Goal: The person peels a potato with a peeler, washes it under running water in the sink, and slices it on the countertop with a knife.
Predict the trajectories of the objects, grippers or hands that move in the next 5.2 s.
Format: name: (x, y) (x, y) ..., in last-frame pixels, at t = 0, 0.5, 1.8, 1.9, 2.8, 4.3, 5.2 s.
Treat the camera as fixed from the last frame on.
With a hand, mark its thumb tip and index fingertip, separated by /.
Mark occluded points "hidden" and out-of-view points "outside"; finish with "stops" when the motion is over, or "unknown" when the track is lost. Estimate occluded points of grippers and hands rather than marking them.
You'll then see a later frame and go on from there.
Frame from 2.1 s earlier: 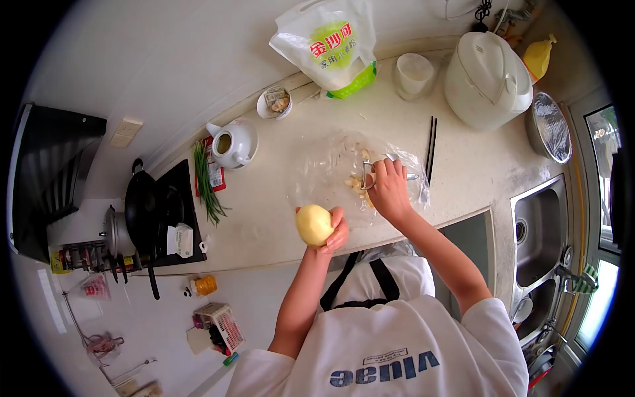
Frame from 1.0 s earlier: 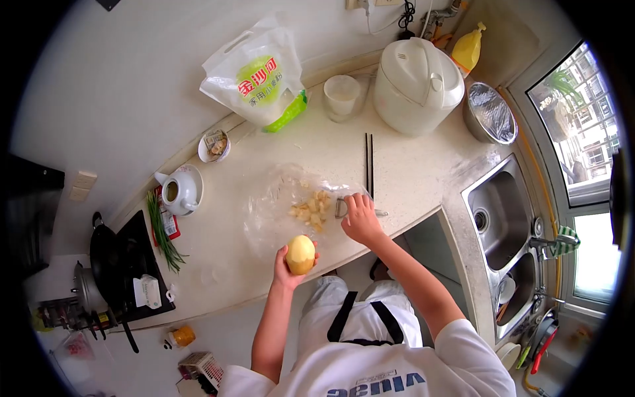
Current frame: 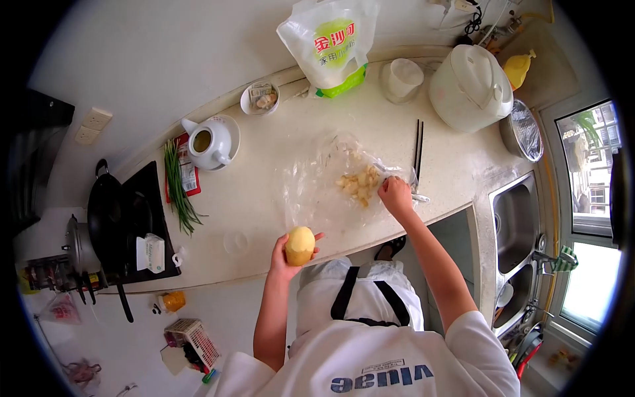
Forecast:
peeled potato: (300, 245) (321, 239) (551, 252) (553, 253) (548, 247) (546, 239) (552, 247)
clear plastic sheet: (342, 184) (342, 181) (393, 171) stops
left hand: (284, 234)/(308, 229) (311, 223)/(333, 227) (559, 245)/(552, 250) (558, 251)/(553, 251) (549, 235)/(548, 240) (547, 225)/(544, 228) (558, 241)/(557, 238)
right hand: (382, 187)/(387, 188) (373, 183)/(378, 181) (546, 280)/(550, 278) (544, 272)/(546, 271) (556, 253)/(554, 248) (556, 248)/(553, 241) (554, 249)/(550, 245)

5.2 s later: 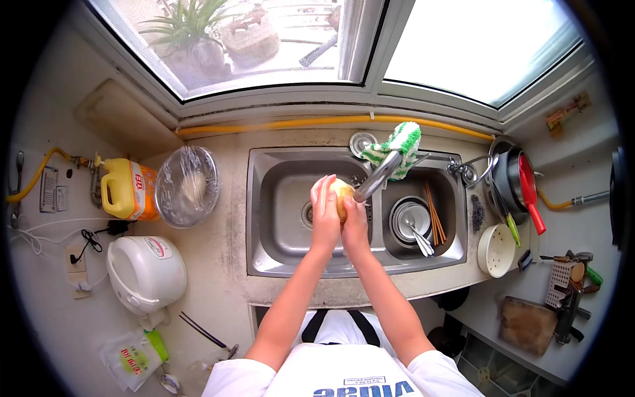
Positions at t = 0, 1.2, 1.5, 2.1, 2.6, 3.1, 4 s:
peeled potato: (341, 198) (342, 203) (336, 203) (324, 211) (341, 212) (347, 210) (342, 206)
left hand: (331, 191)/(333, 177) (333, 197)/(338, 182) (343, 220)/(331, 180) (307, 207)/(316, 192) (336, 205)/(340, 198) (335, 191)/(348, 193) (330, 190)/(350, 190)
right hand: (346, 199)/(344, 187) (354, 202)/(343, 190) (353, 204)/(336, 190) (330, 217)/(338, 199) (348, 220)/(350, 206) (346, 221)/(359, 201) (364, 214)/(366, 198)

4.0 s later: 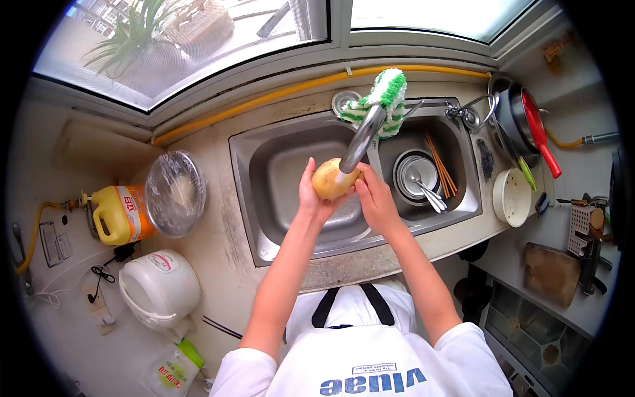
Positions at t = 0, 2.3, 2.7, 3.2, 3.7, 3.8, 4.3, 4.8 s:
peeled potato: (331, 179) (330, 355) outside outside outside outside outside outside
steel cleaver with black handle: hidden hidden (303, 375) (263, 381) outside stops
left hand: (315, 163)/(338, 158) (317, 365)/(319, 355) outside outside outside outside outside outside
right hand: (357, 184)/(357, 165) (570, 332)/(580, 318) (334, 382)/(340, 381) (281, 383)/(288, 381) outside/(285, 396) outside outside outside

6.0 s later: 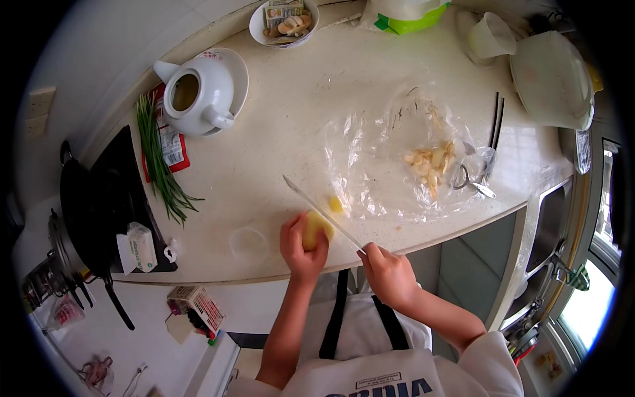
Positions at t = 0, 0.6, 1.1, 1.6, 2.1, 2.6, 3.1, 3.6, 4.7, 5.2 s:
steel cleaver with black handle: (326, 215) (322, 228) (333, 235) (319, 211) (327, 224) (323, 233) (333, 244) (323, 224) (309, 198) (320, 226)
right hand: (359, 259)/(368, 257) (360, 270)/(365, 265) (367, 277)/(370, 273) (352, 253)/(354, 248) (356, 265)/(364, 263) (360, 275)/(361, 267) (367, 286)/(369, 281) (358, 267)/(361, 261) (342, 239)/(347, 232) (355, 268)/(363, 266)

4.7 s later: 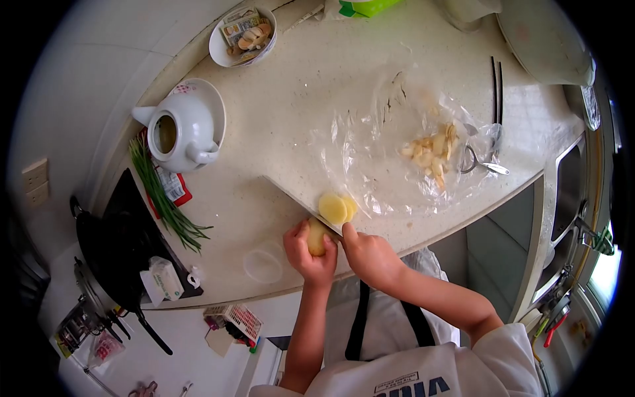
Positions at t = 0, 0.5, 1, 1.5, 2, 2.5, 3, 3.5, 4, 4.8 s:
steel cleaver with black handle: (310, 211) (324, 239) (333, 247) (321, 229) (312, 209) (311, 243) (319, 240) (327, 239) (314, 220) (319, 243)
left hand: (327, 234)/(309, 223) (334, 232)/(311, 224) (336, 234)/(312, 225) (325, 236)/(310, 226) (324, 238)/(309, 225) (333, 236)/(305, 225) (337, 235)/(306, 224) (329, 234)/(312, 231) (322, 237)/(310, 231) (341, 239)/(313, 232)
right hand: (349, 247)/(353, 239) (366, 276)/(373, 274) (375, 285)/(378, 281) (364, 269)/(365, 262) (347, 246)/(354, 240) (358, 280)/(364, 276) (359, 280)/(367, 276) (368, 283)/(370, 277) (351, 259)/(353, 252) (361, 285)/(368, 282)

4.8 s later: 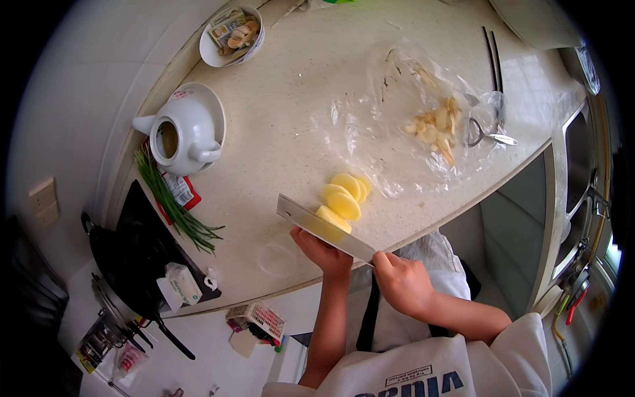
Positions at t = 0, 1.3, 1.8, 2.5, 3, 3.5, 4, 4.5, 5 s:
peeled potato: (331, 224) (329, 229) (332, 225) (332, 227) (330, 227) (328, 231) (320, 259) (339, 266) (338, 236)
steel cleaver with black handle: (329, 231) (329, 220) (326, 234) (326, 222) (323, 208) (338, 200) (431, 202) (410, 217) (370, 232)
left hand: (351, 224)/(322, 220) (334, 228)/(316, 216) (354, 228)/(317, 218) (341, 225)/(321, 218) (332, 230)/(318, 219) (320, 233)/(309, 219) (294, 242)/(331, 234) (324, 261)/(339, 246) (313, 230)/(312, 231)
right hand: (376, 271)/(383, 267) (373, 260)/(377, 256) (377, 273)/(379, 268) (368, 264)/(372, 258) (362, 247)/(366, 240) (371, 238)/(384, 236) (447, 248)/(457, 252) (434, 258)/(442, 258) (401, 272)/(408, 268)

